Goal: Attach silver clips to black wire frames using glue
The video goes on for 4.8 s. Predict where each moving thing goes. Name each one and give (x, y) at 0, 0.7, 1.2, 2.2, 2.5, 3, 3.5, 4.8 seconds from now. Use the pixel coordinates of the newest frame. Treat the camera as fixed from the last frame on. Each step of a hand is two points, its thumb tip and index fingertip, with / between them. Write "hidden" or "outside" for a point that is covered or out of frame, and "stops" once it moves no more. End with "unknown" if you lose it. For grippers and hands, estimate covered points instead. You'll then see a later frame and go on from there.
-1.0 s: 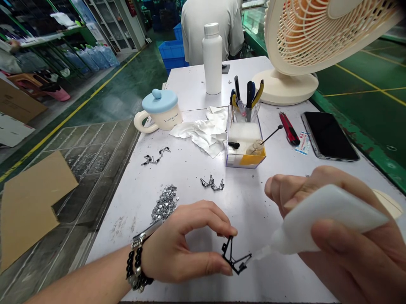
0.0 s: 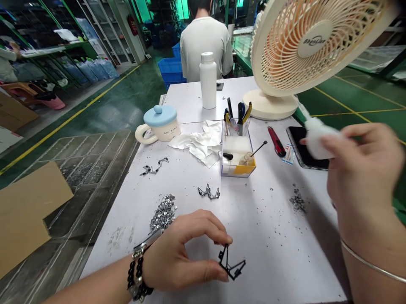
translucent white glue bottle: (272, 180) (263, 165) stops
black wire frame: (231, 263) (231, 301) (233, 292) (236, 278) (225, 235) (212, 221) stops
small silver clip: hidden hidden hidden (212, 204) (228, 202) (217, 222) (214, 225) (215, 220)
left hand: (229, 284)/(236, 246) outside/(246, 301) unknown

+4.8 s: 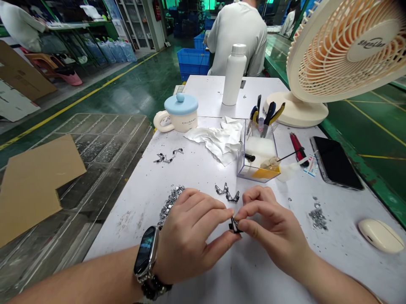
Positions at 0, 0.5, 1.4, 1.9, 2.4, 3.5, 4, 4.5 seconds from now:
black wire frame: (235, 225) (234, 225) (234, 225) (238, 226) (243, 232) stops
thin black applicator stick: (289, 155) (289, 155) (289, 155) (289, 155) (287, 156) (265, 203) (278, 193) hidden
left hand: (236, 228)/(235, 221) (235, 226)/(236, 219) (239, 229)/(234, 220) (242, 236)/(233, 219) (246, 241)/(233, 229) (248, 244)/(235, 230) stops
right hand: (239, 220)/(238, 223) (237, 220)/(237, 224) (241, 218)/(237, 223) (254, 220)/(241, 216) (292, 159)/(298, 141) (281, 188)/(302, 176) (301, 180)/(331, 170) unknown

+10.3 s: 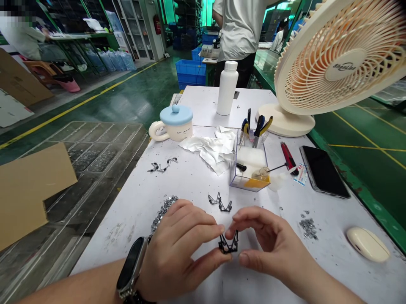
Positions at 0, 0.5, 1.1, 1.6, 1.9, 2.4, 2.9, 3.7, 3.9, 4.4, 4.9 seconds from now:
black wire frame: (228, 243) (232, 243) (234, 243) (235, 247) (229, 247) (222, 239) (221, 235) (222, 238) (223, 239) (230, 240) (228, 238)
thin black applicator stick: (276, 168) (276, 168) (276, 168) (276, 168) (276, 168) (274, 168) (258, 214) (317, 169) (302, 168) (278, 166) (278, 166)
left hand: (224, 247)/(224, 235) (227, 256)/(226, 229) (233, 249)/(230, 244) (232, 248)/(227, 245) (224, 244)/(219, 243) (220, 234)/(214, 236) (221, 230)/(211, 233) (221, 232)/(213, 233) (221, 234)/(215, 233) (228, 242)/(221, 237) (228, 243)/(220, 238)
right hand: (236, 261)/(235, 222) (238, 250)/(240, 231) (239, 249)/(237, 241) (243, 249)/(244, 227) (289, 179)/(299, 158) (289, 164)/(292, 160) (289, 191)/(305, 186) (343, 168)/(391, 157) (326, 163)/(340, 159) (229, 245)/(230, 232) (231, 238)/(232, 234)

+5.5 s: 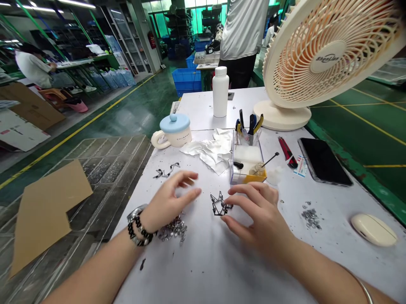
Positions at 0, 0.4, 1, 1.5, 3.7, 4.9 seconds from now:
black wire frame: (165, 174) (181, 188) (215, 218) (226, 222) hidden hidden
left hand: (198, 189)/(198, 178) (172, 177)/(175, 175) (215, 213)/(210, 207) (219, 229)/(222, 208) unknown
right hand: (229, 211)/(228, 207) (232, 208)/(229, 194) (228, 220)/(222, 214) (233, 218)/(234, 217) unknown

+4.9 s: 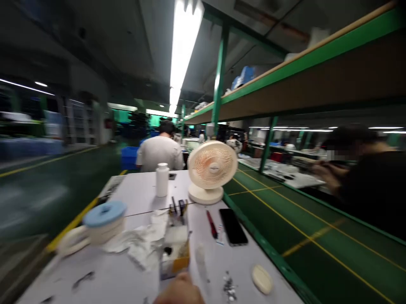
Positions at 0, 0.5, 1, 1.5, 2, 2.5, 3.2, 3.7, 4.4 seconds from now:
translucent white glue bottle: (200, 256) (200, 256) (200, 256) (200, 256) (200, 256) (205, 243) (190, 301) outside outside

